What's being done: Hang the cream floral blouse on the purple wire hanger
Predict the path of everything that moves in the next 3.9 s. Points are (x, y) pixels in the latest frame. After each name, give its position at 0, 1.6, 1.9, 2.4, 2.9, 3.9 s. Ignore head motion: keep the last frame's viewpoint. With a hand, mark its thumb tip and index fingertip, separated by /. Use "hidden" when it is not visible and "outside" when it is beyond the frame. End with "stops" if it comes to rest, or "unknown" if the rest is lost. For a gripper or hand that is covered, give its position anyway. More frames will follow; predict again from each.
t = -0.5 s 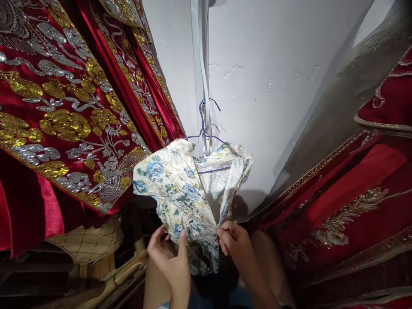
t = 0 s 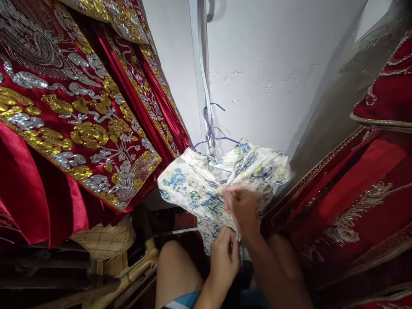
cream floral blouse: (219, 191) (228, 204) (230, 218) (239, 257) (220, 233) (220, 206)
right hand: (222, 191)/(227, 202) (237, 217)/(246, 226) (244, 225)/(251, 232) (230, 235)/(223, 248) (230, 184)/(234, 181) (252, 171)/(255, 149)

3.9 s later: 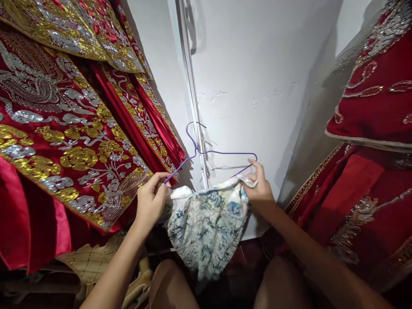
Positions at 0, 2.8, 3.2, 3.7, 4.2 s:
cream floral blouse: (207, 223) (196, 218) (206, 218) (200, 220) (215, 204)
left hand: (166, 183)/(172, 177) (170, 240)/(170, 230) (198, 249)/(195, 241) (191, 249)/(186, 242) (217, 243)/(217, 249)
right hand: (241, 185)/(244, 162) (263, 163)/(259, 164) (258, 224)/(261, 225) (218, 231)/(220, 246) (211, 228)/(208, 240)

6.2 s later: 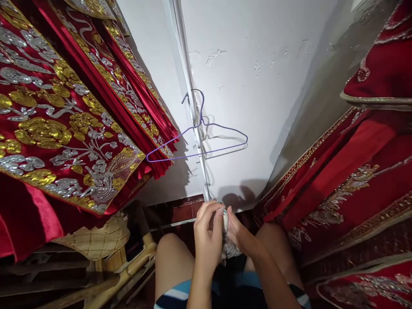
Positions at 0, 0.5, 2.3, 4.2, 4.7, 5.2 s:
cream floral blouse: (227, 239) (220, 222) (222, 188) hidden (197, 192) (208, 185)
purple wire hanger: (200, 137) (200, 137) (198, 135) (189, 140) stops
left hand: (218, 210)/(224, 210) (197, 240)/(200, 235) (150, 162)/(148, 157) unknown
right hand: (221, 210)/(212, 223) (228, 166)/(223, 158) unknown

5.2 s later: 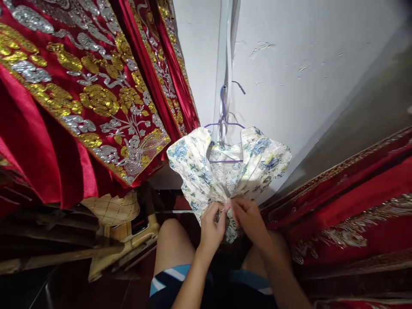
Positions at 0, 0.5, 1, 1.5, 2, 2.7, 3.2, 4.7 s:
cream floral blouse: (225, 179) (225, 179) (220, 171) (227, 175) (243, 184) (227, 238) (217, 190) (252, 189)
left hand: (224, 211)/(225, 217) (222, 196)/(224, 196) (190, 121)/(194, 126) unknown
right hand: (228, 200)/(226, 209) (236, 136)/(231, 149) (224, 161)/(225, 172) (229, 198)/(232, 211) (244, 214)/(251, 226) (227, 219)/(220, 215) (232, 148)/(229, 145) unknown

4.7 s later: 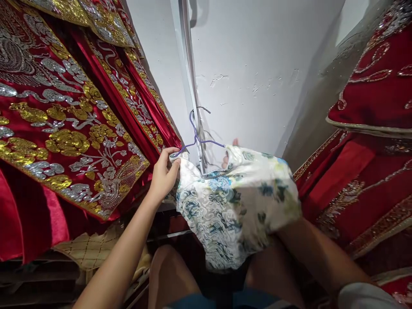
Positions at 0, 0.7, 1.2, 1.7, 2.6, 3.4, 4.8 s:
cream floral blouse: (232, 202) (215, 183) (174, 250) (209, 199) (194, 201) (210, 194) (211, 206)
purple wire hanger: (201, 150) (189, 133) (162, 217) (226, 137) (205, 150) stops
left hand: (178, 160)/(178, 152) (155, 159)/(156, 157) (208, 183)/(207, 194) (163, 187)/(184, 183) (189, 223)/(184, 222) (214, 233)/(218, 237) (165, 195)/(167, 200)

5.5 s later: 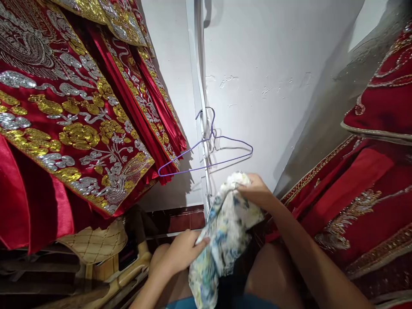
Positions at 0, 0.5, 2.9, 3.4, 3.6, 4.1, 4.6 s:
cream floral blouse: (224, 232) (207, 210) hidden hidden (197, 208) (192, 199) (205, 194)
left hand: (209, 236)/(203, 249) (160, 204)/(163, 198) unknown
right hand: (235, 187)/(235, 187) (238, 177)/(242, 181) unknown

